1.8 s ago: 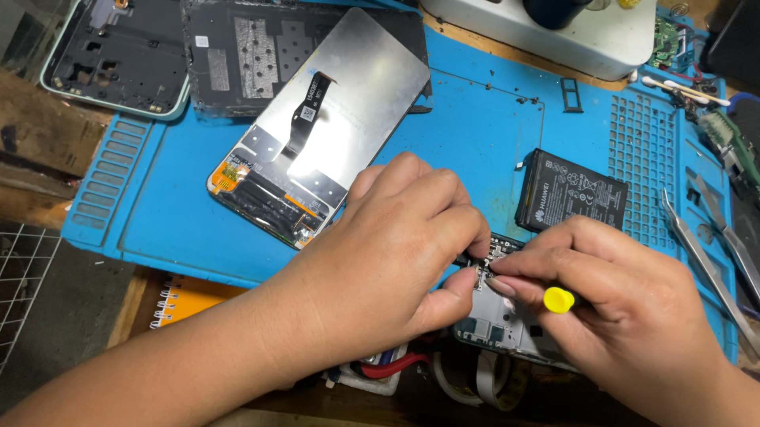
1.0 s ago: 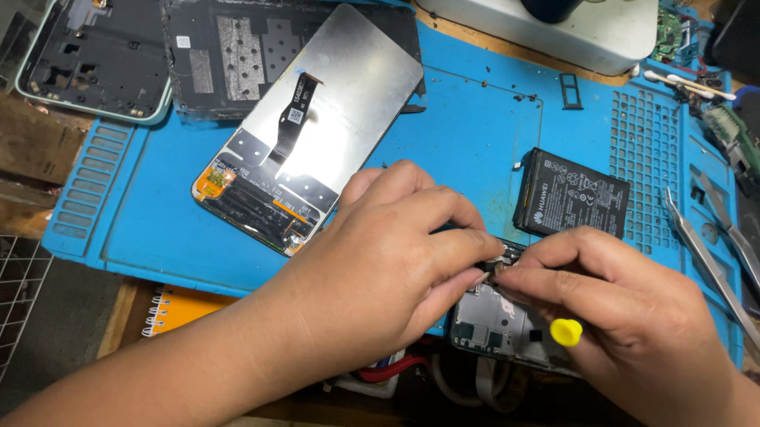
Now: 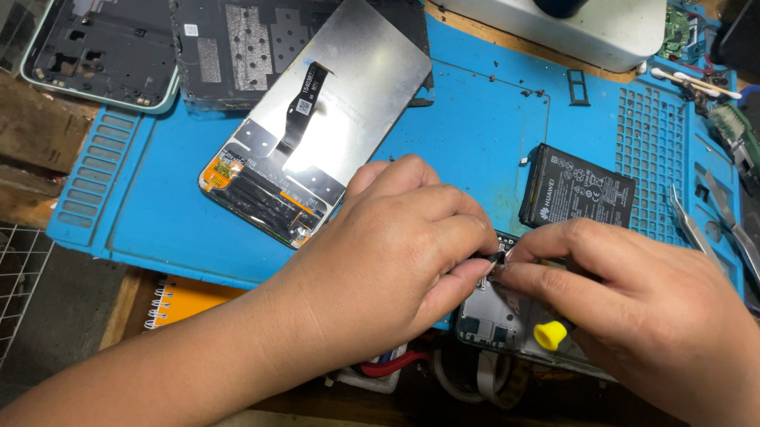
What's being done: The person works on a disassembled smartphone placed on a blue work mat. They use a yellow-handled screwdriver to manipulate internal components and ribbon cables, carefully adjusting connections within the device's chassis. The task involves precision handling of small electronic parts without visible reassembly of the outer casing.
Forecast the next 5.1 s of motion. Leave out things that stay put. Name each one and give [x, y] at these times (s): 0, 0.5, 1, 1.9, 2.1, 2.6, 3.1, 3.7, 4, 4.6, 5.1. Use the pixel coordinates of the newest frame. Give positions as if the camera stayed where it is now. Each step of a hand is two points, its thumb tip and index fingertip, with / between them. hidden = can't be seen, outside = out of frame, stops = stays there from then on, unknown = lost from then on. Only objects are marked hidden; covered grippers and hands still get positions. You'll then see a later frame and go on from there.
yellow-capped screwdriver: [552, 333] [574, 332] [571, 331] [570, 320] [589, 293] [658, 274] [648, 299] [641, 305] [672, 282] [613, 290] [591, 324]
small black phone component: [496, 267] [503, 298] [503, 302] [503, 303] [509, 285] [543, 260] [537, 270] [531, 272] [540, 268] [510, 267] [496, 262]
left hand: [484, 278]/[485, 255] [483, 276]/[481, 256] [484, 277]/[483, 256] [487, 279]/[493, 256] [487, 279]/[493, 256] [483, 281]/[483, 254] [483, 282]/[484, 258] [479, 282]/[482, 259] [478, 284]/[474, 260] [473, 279]/[468, 258] [473, 277]/[467, 256]
right hand: [551, 308]/[510, 273] [535, 322]/[520, 278] [548, 323]/[510, 285] [539, 322]/[526, 294] [544, 300]/[538, 283] [569, 287]/[565, 256] [569, 292]/[555, 263] [585, 291]/[553, 263] [572, 285]/[555, 263] [533, 278]/[539, 253] [516, 283]/[519, 259]

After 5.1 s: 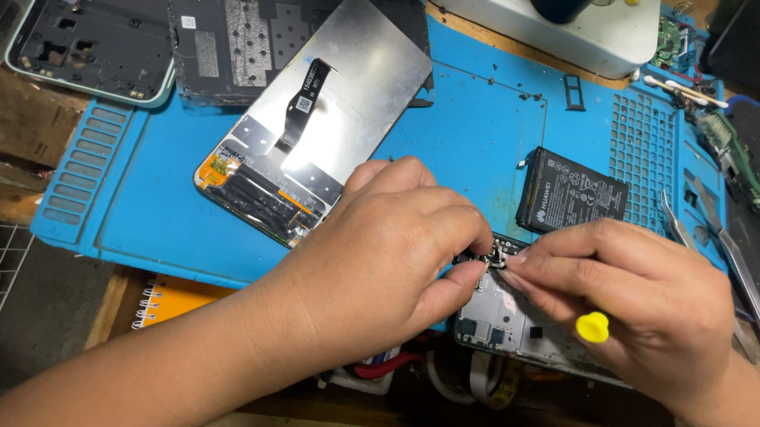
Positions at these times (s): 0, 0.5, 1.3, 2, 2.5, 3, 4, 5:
yellow-capped screwdriver: [593, 326] [565, 354] [560, 370] [560, 372] [565, 397] [573, 394] [588, 349] [578, 342]
small black phone component: [498, 263] [494, 265] [500, 265] [499, 269] [512, 283] [516, 286] [511, 283] [502, 279]
left hand: [477, 279]/[472, 258] [480, 281]/[474, 256] [478, 277]/[478, 254] [481, 278]/[480, 254] [482, 283]/[481, 259] [481, 287]/[476, 262] [485, 286]/[482, 261] [485, 293]/[482, 261]
right hand: [518, 285]/[522, 261] [532, 311]/[513, 273] [546, 311]/[522, 267] [547, 315]/[518, 271] [563, 334]/[524, 290] [568, 333]/[529, 284] [562, 323]/[537, 275] [531, 322]/[523, 279]

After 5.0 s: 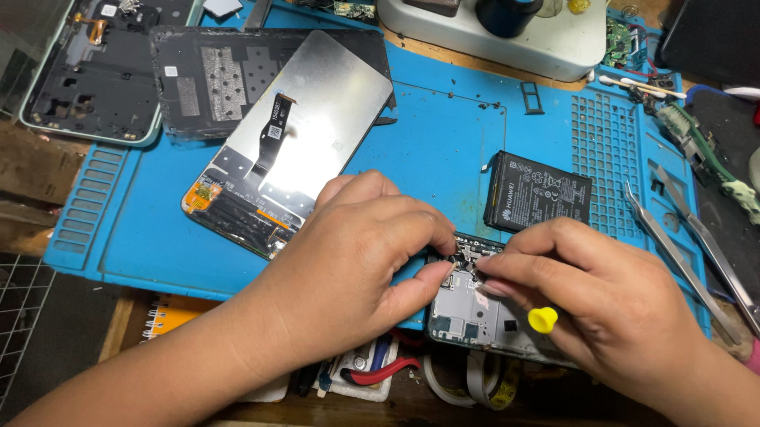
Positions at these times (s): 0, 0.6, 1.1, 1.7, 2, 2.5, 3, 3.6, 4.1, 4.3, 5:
yellow-capped screwdriver: [543, 319] [512, 339] [504, 380] [603, 323] [601, 160] [585, 152] [705, 164] [667, 273] [550, 357] [528, 354] [508, 354]
small black phone component: [470, 268] hidden hidden hidden hidden hidden [562, 173] [518, 254] [480, 275] [466, 271] [459, 262]
short ribbon cable with metal connector: [449, 259] [455, 266] [453, 265] [453, 272] [459, 270] [460, 271] [459, 270] [451, 270] [455, 267] [452, 264] [452, 259]
left hand: [445, 278]/[442, 250] [448, 282]/[446, 256] [444, 281]/[442, 260] [444, 286]/[445, 262] [450, 285]/[450, 263] [453, 292]/[453, 267] [449, 292]/[449, 263] [441, 287]/[446, 260] stops
right hand: [501, 306]/[487, 265] [500, 311]/[492, 288] [508, 338]/[484, 302] [579, 279]/[551, 239] [585, 167]/[584, 133] [570, 163]/[561, 132] [586, 176]/[584, 169] [550, 270]/[538, 235] [523, 315]/[501, 272] [505, 310]/[487, 270] [502, 314]/[474, 270]

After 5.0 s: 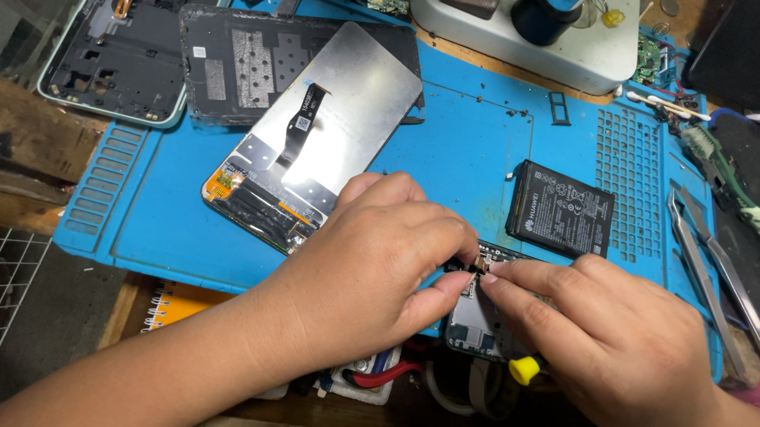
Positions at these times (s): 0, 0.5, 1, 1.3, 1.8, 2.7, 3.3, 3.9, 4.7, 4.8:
yellow-capped screwdriver: [525, 369] [533, 379] [546, 369] [526, 374] [508, 389] [533, 372] [519, 385] [523, 378] [529, 370] [523, 367]
right hand: [518, 327]/[494, 280] [526, 323]/[488, 281] [529, 322]/[488, 282] [525, 334]/[486, 290] [527, 339]/[490, 306] [500, 315]/[500, 282] [542, 329]/[501, 283] [539, 322]/[510, 289] [512, 325]/[499, 286] [507, 327]/[494, 285]

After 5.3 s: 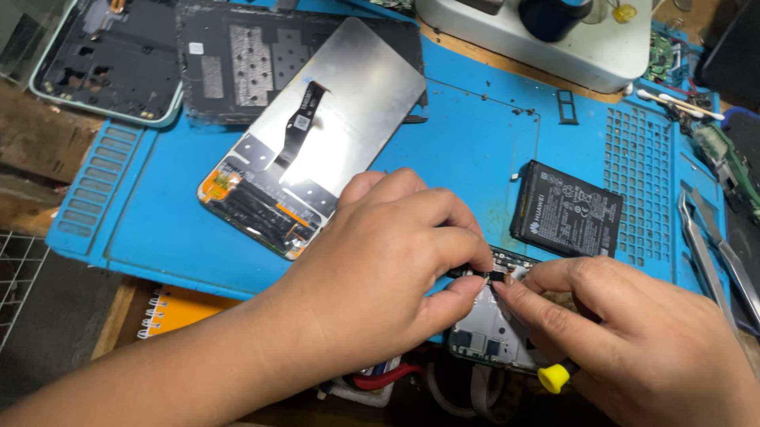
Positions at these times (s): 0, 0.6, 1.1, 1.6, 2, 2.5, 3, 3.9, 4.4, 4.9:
yellow-capped screwdriver: [556, 376] [581, 382] [543, 383] [540, 386] [541, 387] [541, 386] [532, 355] [541, 371] [583, 380] [553, 381]
small black phone component: [496, 276] [509, 279] hidden hidden hidden hidden hidden hidden hidden [501, 306]
left hand: [478, 294]/[475, 274] [482, 295]/[481, 272] [488, 293]/[485, 270] [482, 292]/[486, 267] [484, 296]/[484, 276] [485, 294]/[486, 275] [483, 302]/[491, 277] [483, 296]/[482, 273] [478, 293]/[476, 270] [474, 292]/[473, 269]
right hand: [545, 337]/[508, 289] [565, 342]/[528, 279] [535, 349]/[492, 293] [538, 353]/[495, 297] [542, 353]/[502, 296] [532, 346]/[501, 290] [543, 342]/[503, 281] [517, 319]/[505, 276] [551, 333]/[527, 280] [550, 348]/[513, 299]

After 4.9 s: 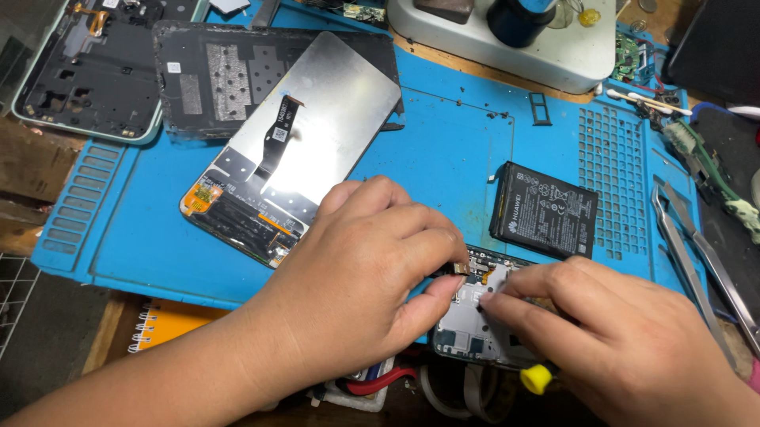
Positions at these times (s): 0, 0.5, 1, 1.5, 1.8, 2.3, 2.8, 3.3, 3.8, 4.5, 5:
yellow-capped screwdriver: [537, 377] [531, 344] [543, 321] [544, 330] [539, 325] [622, 324] [641, 315] [657, 287] [608, 297] [619, 320] [618, 335]
small black phone component: [483, 305] [490, 315] [491, 297] [493, 307] [497, 316] [500, 269] [513, 275] [517, 268] [511, 273] [509, 274] [510, 284]
right hand: [534, 345]/[495, 298] [538, 331]/[515, 302] [514, 313]/[510, 292] [517, 327]/[505, 296] [538, 334]/[516, 308] [535, 292]/[513, 257] [531, 294]/[532, 263] [542, 276]/[528, 255] [545, 282]/[523, 264] [543, 294]/[522, 265] [552, 301]/[517, 261]

